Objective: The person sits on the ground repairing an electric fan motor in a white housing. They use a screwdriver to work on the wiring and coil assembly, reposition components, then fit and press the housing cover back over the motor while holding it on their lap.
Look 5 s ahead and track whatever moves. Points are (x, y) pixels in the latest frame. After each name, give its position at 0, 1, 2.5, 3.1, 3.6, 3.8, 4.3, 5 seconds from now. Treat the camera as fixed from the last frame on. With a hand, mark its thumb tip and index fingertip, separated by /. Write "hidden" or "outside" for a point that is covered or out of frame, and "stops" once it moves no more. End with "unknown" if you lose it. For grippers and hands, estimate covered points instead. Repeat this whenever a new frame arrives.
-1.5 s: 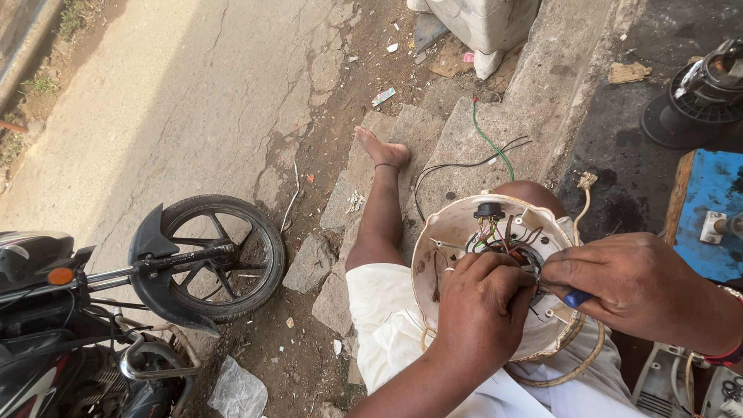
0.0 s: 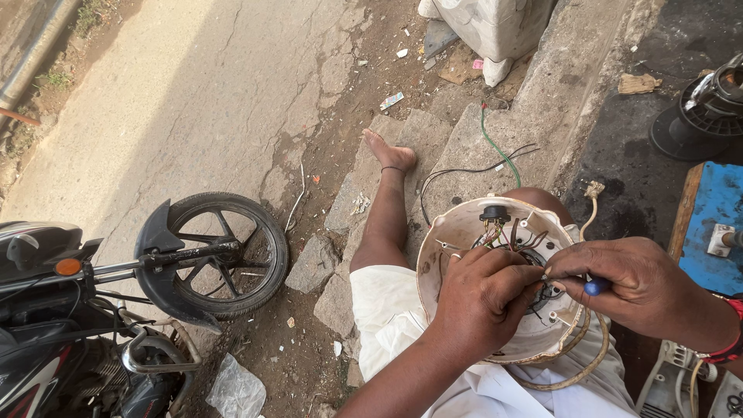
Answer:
white round motor housing with wiring: (502, 279) (499, 279) (497, 274) (494, 280) (488, 291) (490, 296) (502, 296) (508, 280)
blue-handled screwdriver: (590, 284) (586, 278) (579, 273) (584, 285) (573, 298) (571, 302) (602, 301) (644, 292)
left hand: (539, 291)/(542, 273) (535, 285)/(528, 272) (520, 283)/(515, 271) (486, 287)/(481, 277) (480, 308)/(477, 295) (456, 304)/(452, 290) (439, 288)/(422, 260) (442, 259)/(438, 238)
right hand: (564, 293)/(553, 276) (561, 291)/(547, 263) (555, 289)/(542, 270) (559, 300)/(545, 283) (548, 310)/(537, 290) (545, 316)/(534, 295) (577, 314)/(563, 298) (599, 293)/(591, 280)

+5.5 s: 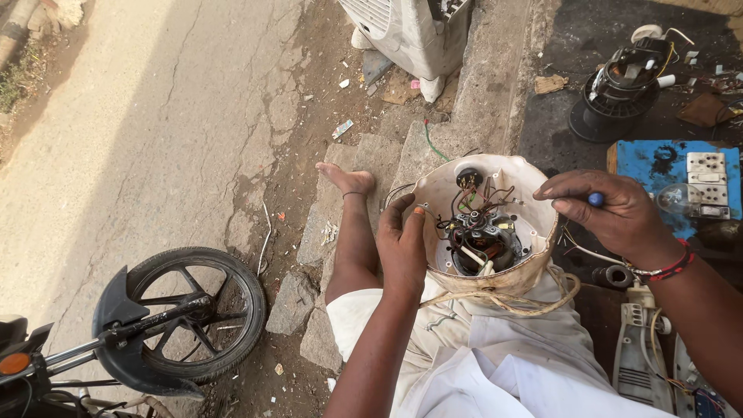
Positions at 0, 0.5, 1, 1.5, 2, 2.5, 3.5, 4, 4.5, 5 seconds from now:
white round motor housing with wiring: (485, 226) (493, 245) (505, 268) (493, 286) (473, 287) (468, 280) (498, 272) (492, 285) (491, 277) (498, 252)
blue-handled screwdriver: (590, 199) (611, 230) (610, 274) (576, 306) (547, 305) (543, 289) (584, 280) (581, 298) (569, 277) (557, 263)
left hand: (418, 210)/(413, 196) (429, 237)/(417, 221) (434, 265)/(431, 240) (425, 278)/(434, 261) (421, 278)/(422, 257) (414, 277)/(412, 257) (442, 275)/(441, 264) (434, 278)/(430, 270) (434, 268)/(431, 262) (442, 252)/(441, 237)
right hand: (559, 207)/(550, 198) (575, 236)/(570, 228) (580, 272)/(571, 255) (548, 298)/(543, 279) (524, 298)/(518, 280) (520, 284)/(515, 267) (556, 273)/(555, 258) (548, 295)/(551, 278) (547, 277)/(536, 257) (555, 267)/(522, 247)

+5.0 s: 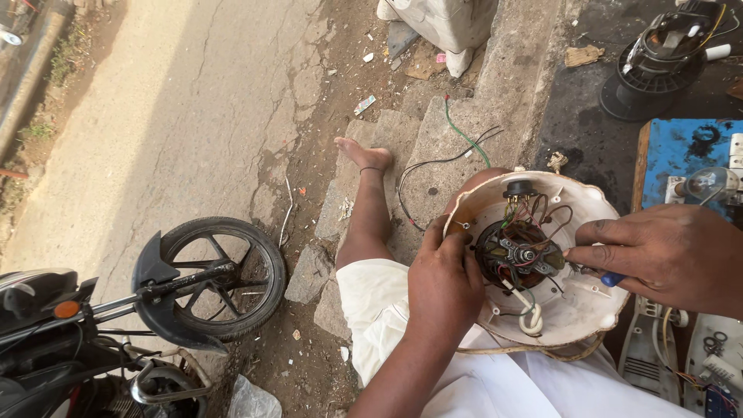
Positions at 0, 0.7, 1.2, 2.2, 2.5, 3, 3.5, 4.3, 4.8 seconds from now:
white round motor housing with wiring: (536, 259) (540, 278) (543, 301) (617, 272) (611, 268) (601, 261) (591, 260) (587, 246) (581, 252)
blue-handled screwdriver: (613, 276) (606, 307) (625, 351) (704, 252) (733, 280) (688, 279) (671, 281) (655, 258) (638, 255)
left hand: (467, 257)/(467, 238) (458, 272)/(466, 255) (458, 292)/(469, 272) (530, 292)/(526, 275) (522, 283)/(520, 271) (516, 275)/(513, 254) (514, 263)/(504, 240) (527, 249)/(515, 227) (521, 237)/(519, 226)
right hand: (609, 281)/(568, 254) (604, 305)/(574, 289) (620, 337)/(591, 326) (693, 267)/(653, 253) (726, 279)/(668, 259) (706, 266)/(671, 253) (694, 273)/(663, 264) (687, 247)/(654, 239) (651, 254)/(608, 237)

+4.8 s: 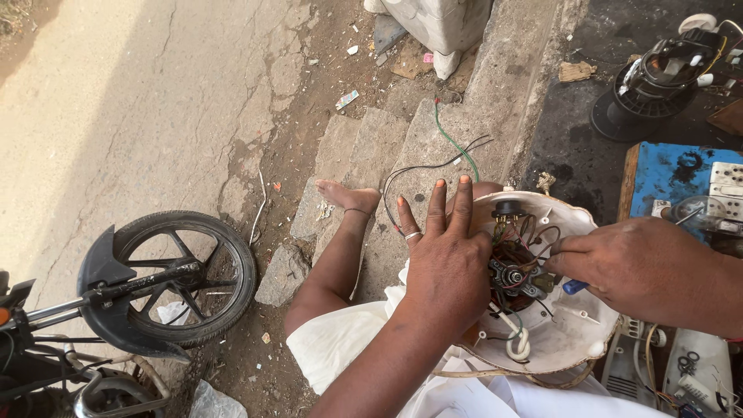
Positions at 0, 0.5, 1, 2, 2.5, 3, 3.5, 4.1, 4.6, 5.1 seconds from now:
white round motor housing with wiring: (529, 281) (520, 284) (513, 281) (516, 284) (514, 281) (507, 286) (503, 285) (504, 283) (513, 280) (515, 283)
blue-handled screwdriver: (577, 284) (563, 285) (563, 283) (560, 275) (552, 274) (546, 276) (537, 276) (539, 276) (550, 273) (551, 277)
left hand: (478, 265)/(477, 255) (469, 268)/(489, 250) (467, 256)/(491, 244) (471, 251)/(482, 247) (474, 253)/(479, 245) (460, 257)/(477, 250) (458, 252)/(464, 237) (450, 257)/(451, 237) (471, 236)/(464, 218) (484, 246)/(479, 243)
right hand: (587, 285)/(552, 266) (575, 288)/(544, 270) (572, 287)/(534, 266) (572, 288)/(552, 274) (574, 272)/(545, 261) (557, 280)/(529, 257) (555, 275)/(525, 259) (550, 280)/(523, 254) (557, 280)/(533, 254) (554, 284)/(531, 257)

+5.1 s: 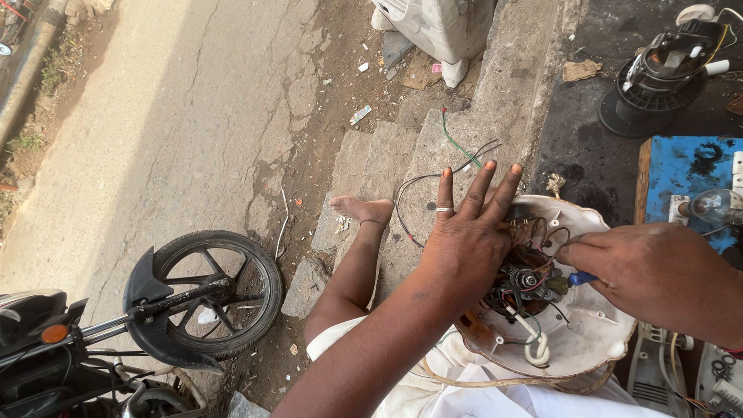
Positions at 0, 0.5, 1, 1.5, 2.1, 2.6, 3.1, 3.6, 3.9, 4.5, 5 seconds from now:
white round motor housing with wiring: (543, 286) (529, 284) (536, 280) (546, 279) (551, 271) (553, 265) (555, 260) (550, 252) (553, 250) (553, 248) (558, 246)
blue-handled screwdriver: (582, 278) (596, 265) (595, 289) (608, 293) (613, 285) (611, 273) (606, 256) (596, 244) (611, 245) (599, 240) (590, 231)
left hand: (508, 249)/(504, 247) (492, 245)/(502, 231) (490, 244)/(488, 235) (495, 235)/(494, 216) (499, 229)/(497, 204) (507, 228)/(495, 208) (509, 232)/(512, 221) (513, 228)/(517, 213) (516, 223)/(518, 211) (522, 222)/(520, 209) (526, 221)/(523, 211)
right hand: (585, 285)/(559, 258) (603, 280)/(563, 262) (619, 277)/(600, 275) (635, 281)/(615, 279) (650, 272)/(618, 269) (631, 256)/(604, 258) (623, 261)/(574, 246) (604, 251)/(589, 231) (621, 244)/(575, 230) (605, 245)/(576, 225) (596, 237)/(592, 218)

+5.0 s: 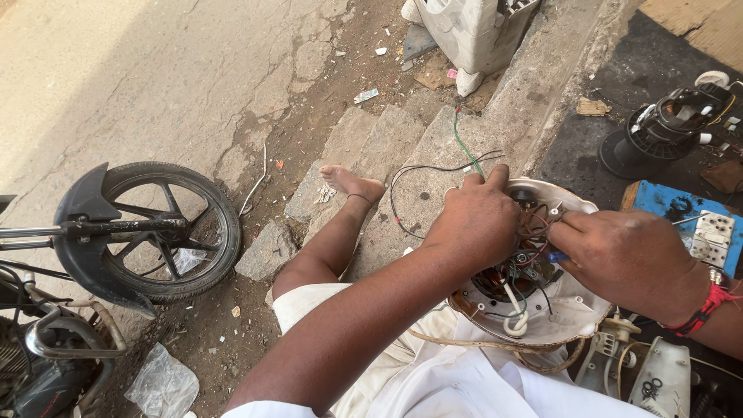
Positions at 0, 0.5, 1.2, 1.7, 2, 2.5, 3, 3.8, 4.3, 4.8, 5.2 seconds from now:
white round motor housing with wiring: (528, 262) (529, 262) (519, 261) (522, 264) (522, 265) (528, 263) (520, 287) (459, 295) (455, 294) (521, 283) (524, 272)
blue-handled screwdriver: (558, 255) (551, 245) (539, 242) (543, 249) (548, 254) (557, 256) (714, 213) outside hidden hidden hidden
left hand: (507, 233)/(505, 224) (510, 238)/(508, 221) (514, 248)/(506, 216) (498, 238)/(497, 219) (477, 227)/(477, 213) (480, 229)/(474, 219) (473, 245)/(470, 238) (433, 255)/(427, 248) (434, 254)/(430, 246) (476, 244)/(471, 239) (478, 236)/(473, 226)
right hand: (562, 262)/(564, 244) (552, 259)/(548, 231) (540, 255)/(541, 229) (549, 259)/(542, 235) (553, 262)/(555, 242) (557, 266)/(556, 241) (723, 236)/(693, 220) outside outside unknown

